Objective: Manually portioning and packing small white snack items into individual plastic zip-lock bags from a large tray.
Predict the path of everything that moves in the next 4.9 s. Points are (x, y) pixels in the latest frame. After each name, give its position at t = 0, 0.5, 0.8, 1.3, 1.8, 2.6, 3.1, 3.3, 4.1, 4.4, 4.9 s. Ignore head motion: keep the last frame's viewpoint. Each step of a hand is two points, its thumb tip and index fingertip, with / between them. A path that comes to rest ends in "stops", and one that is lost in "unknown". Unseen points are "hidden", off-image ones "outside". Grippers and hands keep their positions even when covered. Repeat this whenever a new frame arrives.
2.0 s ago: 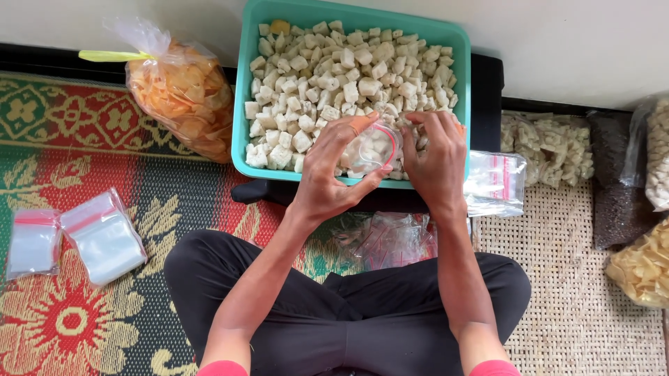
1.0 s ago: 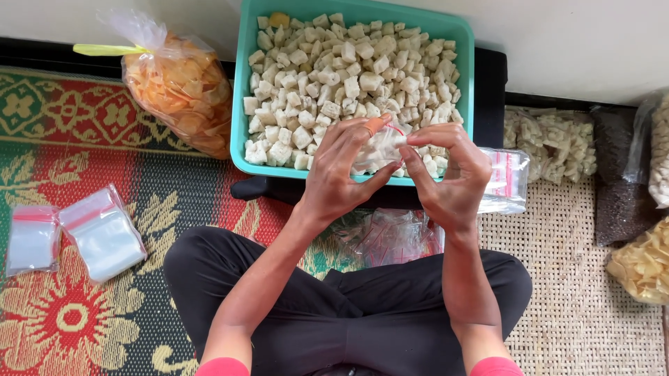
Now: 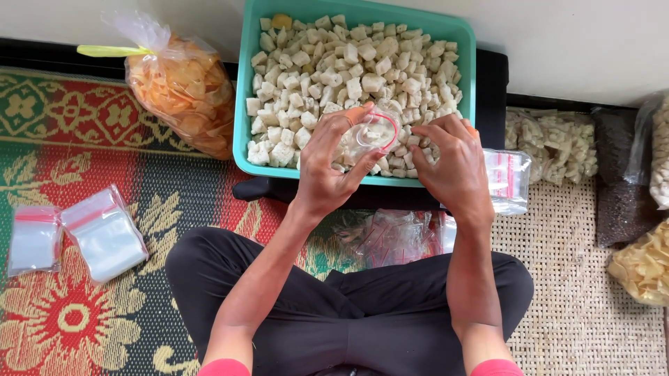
small clear zip-lock bag with red seal: (371, 135) (368, 135) (370, 133) (367, 136) (361, 134) (356, 141) (358, 141) (355, 143) (348, 136) (351, 141) (353, 144)
white snack cube: hidden (412, 135) (418, 119) (380, 129) hidden hidden hidden hidden hidden hidden hidden
white snack cube: hidden hidden hidden hidden hidden hidden (415, 114) (384, 121) hidden hidden hidden
left hand: (383, 150)/(369, 112) (387, 151)/(366, 105) (391, 153)/(369, 104) (394, 151)/(372, 114) (384, 153)/(361, 103) (384, 155)/(357, 103) (386, 155)/(360, 102) (385, 156)/(359, 105) (375, 150)/(348, 103) (379, 153)/(351, 105) (372, 153)/(348, 117)
right hand: (414, 148)/(412, 134) (409, 139)/(408, 129) (418, 121)/(426, 104) (387, 131)/(392, 132) (399, 132)/(405, 122) (386, 154)/(389, 150) (421, 123)/(423, 114) (387, 129)/(395, 121) (397, 144)/(399, 132) (392, 152)/(400, 140) (390, 151)/(401, 146)

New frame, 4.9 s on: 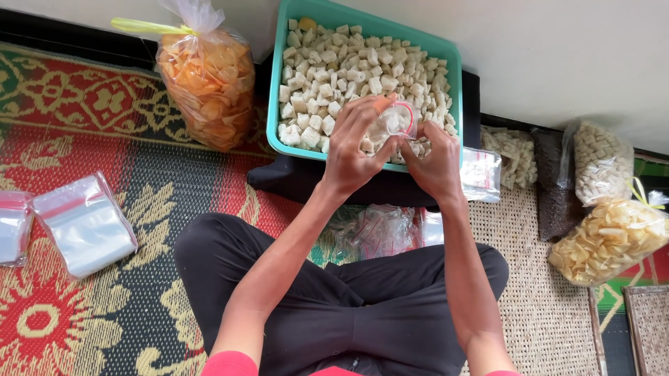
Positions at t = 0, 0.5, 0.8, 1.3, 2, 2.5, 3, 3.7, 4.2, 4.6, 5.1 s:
right hand: (401, 142)/(411, 138) (426, 124)/(430, 114) (428, 122)/(438, 109) (404, 123)/(402, 118) (389, 137)/(394, 120) (384, 135)/(389, 129) (391, 130)/(388, 130) (436, 113)/(428, 107) (400, 130)/(401, 118) (423, 114)/(428, 107) (424, 117)/(430, 116)

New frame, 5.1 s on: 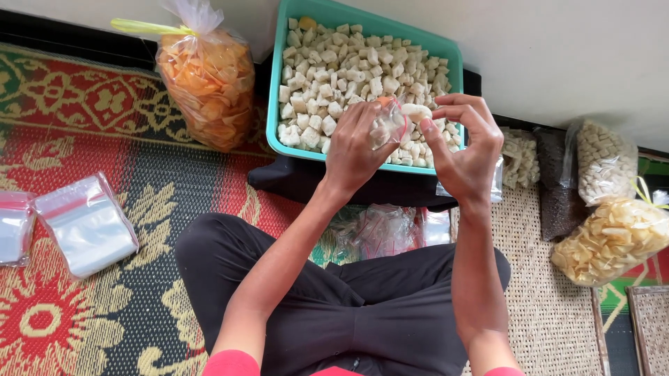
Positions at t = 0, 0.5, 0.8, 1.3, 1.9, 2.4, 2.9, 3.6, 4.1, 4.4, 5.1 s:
large oblong white snack piece: (416, 112) (414, 112) (398, 119) hidden hidden hidden (403, 112) (406, 114) (403, 118) (399, 123) (404, 126)
right hand: (423, 118)/(430, 117) (420, 122)/(430, 112) (403, 130)/(409, 116) (381, 144)/(393, 117) (388, 136)/(392, 122) (379, 136)/(383, 129) (402, 120)/(408, 114) (401, 119)/(406, 126) (416, 112)/(408, 114) (408, 129)/(403, 111) (405, 132)/(404, 113)

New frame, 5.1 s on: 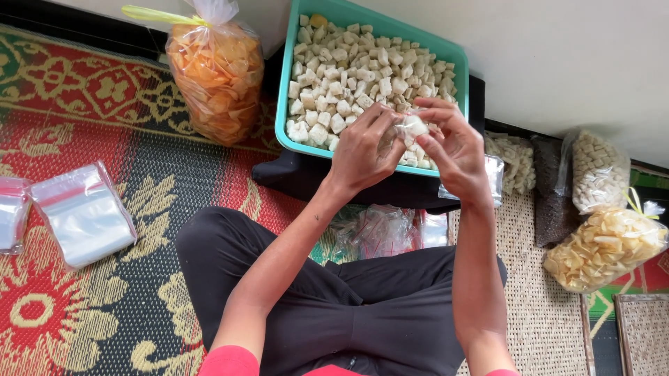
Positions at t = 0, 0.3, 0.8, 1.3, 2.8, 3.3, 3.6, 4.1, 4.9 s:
small clear zip-lock bag with red seal: (400, 128) (390, 113) (376, 101) (387, 119) (390, 124) (392, 122) stops
large oblong white snack piece: (414, 126) (444, 105) (408, 130) hidden hidden hidden hidden hidden hidden
left hand: (400, 132)/(402, 125) (387, 123)/(391, 110) (382, 112)/(380, 96) (396, 132)/(383, 101) (404, 131)/(384, 108) (390, 132)/(385, 109) (403, 128)/(387, 102) (397, 130)/(389, 109) (400, 127)/(383, 108)
right hand: (414, 133)/(414, 114) (445, 114)/(441, 100) (402, 137)/(401, 117) (393, 148)/(395, 137) (407, 119)/(409, 115) (388, 134)/(394, 125) (404, 122)/(402, 119) (406, 118)/(405, 122) (398, 140)/(405, 137)

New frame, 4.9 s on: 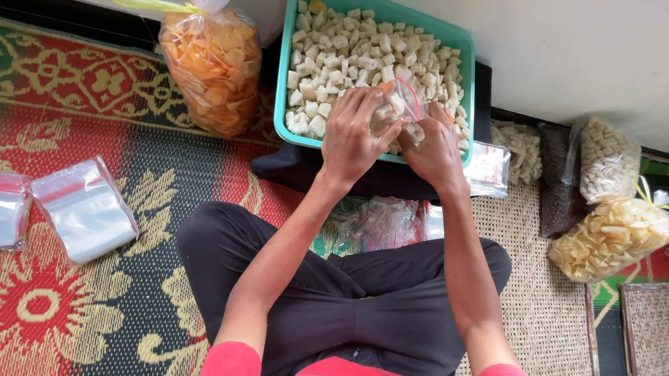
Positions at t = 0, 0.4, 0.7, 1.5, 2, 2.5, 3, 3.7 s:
small clear zip-lock bag with red seal: (395, 108) (393, 108) (391, 108) (396, 109) (388, 112) (389, 114) (388, 117) (381, 122)
white snack cube: hidden hidden (418, 112) (410, 101) (396, 107) (395, 111) (389, 124) hidden
left hand: (403, 117)/(384, 97) (403, 122)/(389, 96) (402, 121)/(387, 93) (405, 114)/(387, 98) (401, 116)/(384, 100) (400, 115)/(386, 102) (405, 116)/(387, 103) (387, 108)/(390, 108)
right hand: (400, 131)/(408, 128) (404, 131)/(412, 121) (416, 123)/(422, 107) (420, 105)/(423, 108) (396, 121)/(404, 104) (396, 123)/(399, 111) (399, 121)/(391, 121) (403, 113)/(405, 115)

